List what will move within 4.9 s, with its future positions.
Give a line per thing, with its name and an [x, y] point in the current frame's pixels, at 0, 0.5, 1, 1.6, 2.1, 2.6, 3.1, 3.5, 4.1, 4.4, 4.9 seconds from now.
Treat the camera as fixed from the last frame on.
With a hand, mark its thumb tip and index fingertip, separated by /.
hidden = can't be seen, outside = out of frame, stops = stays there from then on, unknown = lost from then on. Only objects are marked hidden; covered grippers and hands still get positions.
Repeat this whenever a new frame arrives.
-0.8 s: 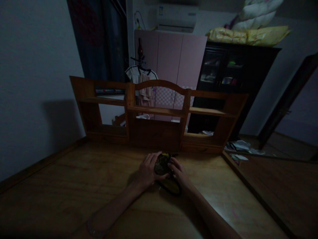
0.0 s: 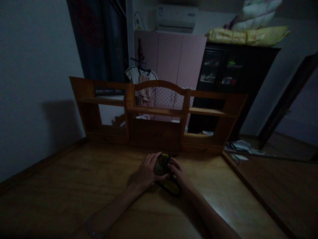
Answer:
clear drinking glass: [162, 165] [162, 165] [162, 167] [162, 171] [163, 168] [163, 170] [163, 170] [163, 173] [164, 170] [164, 172] [163, 168]
yellow cloth with dark edging: [170, 182] [170, 182] [170, 184] stops
left hand: [167, 174]/[162, 154] [167, 174]/[162, 154] [168, 177]/[164, 155] [169, 183]/[167, 159] [167, 177]/[164, 156] [169, 180]/[165, 157] [168, 180]/[165, 157] [169, 182]/[168, 160] [168, 180]/[164, 157] [169, 182]/[167, 159] [168, 177]/[163, 154]
right hand: [169, 164]/[168, 158] [169, 164]/[169, 158] [170, 166]/[167, 159] [167, 166]/[166, 165] [170, 161]/[167, 160] [170, 161]/[164, 161] [169, 163]/[165, 163] [166, 168]/[164, 166] [171, 164]/[167, 164] [166, 168]/[164, 162] [168, 164]/[165, 161]

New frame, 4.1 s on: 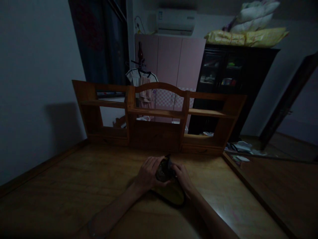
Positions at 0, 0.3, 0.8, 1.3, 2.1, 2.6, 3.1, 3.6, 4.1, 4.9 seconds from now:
clear drinking glass: [164, 171] [164, 173] [163, 169] [163, 165] [163, 169] [164, 170] [164, 170] [164, 170] [164, 170] [165, 173]
yellow cloth with dark edging: [170, 189] [171, 190] [170, 187] [161, 184] [162, 185] [162, 186] [162, 187] stops
left hand: [169, 181]/[165, 158] [169, 183]/[167, 160] [168, 178]/[164, 155] [167, 172]/[163, 155] [165, 176]/[166, 160] [166, 176]/[166, 159] [167, 177]/[165, 159] [167, 177]/[165, 158] [168, 179]/[166, 160] [169, 180]/[169, 163]
right hand: [172, 165]/[167, 165] [167, 169]/[164, 163] [168, 166]/[166, 162] [171, 171]/[168, 156] [168, 170]/[167, 166] [169, 170]/[166, 167] [169, 171]/[166, 166] stops

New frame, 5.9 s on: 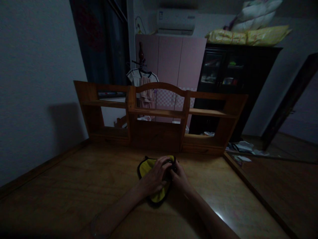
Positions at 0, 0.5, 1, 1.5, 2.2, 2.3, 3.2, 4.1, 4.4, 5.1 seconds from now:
clear drinking glass: [167, 172] [168, 174] [165, 166] [164, 166] [168, 173] [168, 173] [162, 164] [164, 164] [166, 168] [166, 170]
left hand: [166, 179]/[173, 165] [171, 183]/[172, 162] [169, 173]/[164, 154] [168, 175]/[165, 155] [168, 183]/[172, 160] [169, 181]/[172, 160] [168, 172]/[161, 153] [165, 172]/[165, 154] [162, 175]/[172, 162] [165, 176]/[170, 157]
right hand: [169, 168]/[168, 158] [172, 166]/[169, 162] [174, 159]/[171, 161] [169, 170]/[167, 161] [173, 167]/[170, 162] [173, 166]/[170, 163] [171, 165]/[168, 159] [169, 168]/[166, 162] unknown

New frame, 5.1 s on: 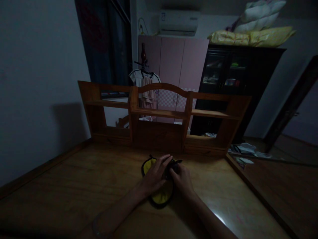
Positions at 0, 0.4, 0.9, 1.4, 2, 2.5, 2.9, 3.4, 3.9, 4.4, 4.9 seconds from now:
clear drinking glass: [167, 171] [168, 173] [166, 168] [165, 167] [163, 164] [165, 166] [169, 169] [168, 168] [168, 170] [167, 173] [165, 172]
yellow cloth with dark edging: [161, 189] [162, 189] [161, 187] [162, 185] [162, 184] [162, 185] [163, 187] [166, 184] [164, 184] [166, 189] [160, 192]
left hand: [167, 177]/[172, 158] [166, 179]/[173, 160] [169, 177]/[167, 155] [169, 175]/[164, 154] [168, 171]/[162, 152] [166, 175]/[170, 159] [165, 178]/[175, 163] [170, 179]/[172, 160] [165, 175]/[175, 163] [171, 185]/[171, 162] [169, 180]/[169, 159]
right hand: [171, 169]/[169, 168] [174, 168]/[172, 166] [176, 162]/[173, 167] [173, 163]/[171, 160] [170, 166]/[171, 159] [169, 170]/[168, 162] [173, 167]/[171, 161] [174, 166]/[172, 162] [172, 168]/[170, 161] [174, 167]/[172, 170] [165, 175]/[165, 163]

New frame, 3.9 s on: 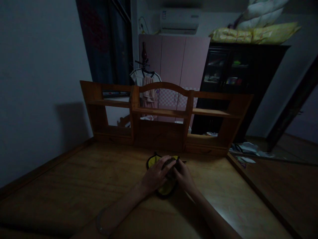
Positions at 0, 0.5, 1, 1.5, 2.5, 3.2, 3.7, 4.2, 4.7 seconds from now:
yellow cloth with dark edging: [165, 182] [167, 187] [161, 190] [161, 189] [165, 189] stops
left hand: [166, 173]/[175, 162] [172, 183]/[172, 161] [170, 177]/[170, 158] [161, 160]/[166, 153] [173, 177]/[169, 158] [172, 175]/[169, 155] [171, 174]/[167, 156] [170, 172]/[169, 157] [165, 165]/[167, 161]
right hand: [173, 167]/[171, 159] [175, 165]/[173, 168] [166, 173]/[166, 161] [169, 168]/[167, 162] [169, 171]/[169, 160] [172, 166]/[169, 167] [172, 164]/[170, 166] [171, 172]/[168, 160] [172, 168]/[168, 167]

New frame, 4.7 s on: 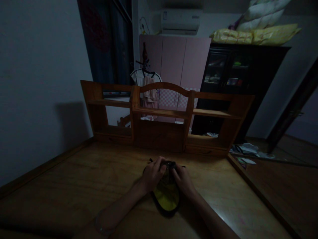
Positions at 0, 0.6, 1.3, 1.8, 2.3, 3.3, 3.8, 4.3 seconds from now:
clear drinking glass: [166, 173] [165, 175] [165, 166] [165, 167] [164, 163] [163, 163] [162, 163] [167, 165]
yellow cloth with dark edging: [166, 190] [166, 191] [165, 189] [166, 190] [162, 187] [164, 182] [163, 185] [163, 186]
left hand: [166, 165]/[168, 161] [163, 160]/[165, 164] [170, 173]/[167, 155] [169, 173]/[168, 155] [167, 167]/[165, 154] [170, 173]/[163, 153] [171, 173]/[162, 152] [173, 179]/[165, 154]
right hand: [172, 169]/[168, 168] [170, 172]/[167, 166] [172, 169]/[169, 164] [172, 168]/[168, 169] [170, 171]/[167, 162] [174, 166]/[172, 156] [172, 166]/[166, 165] [174, 165]/[170, 164]

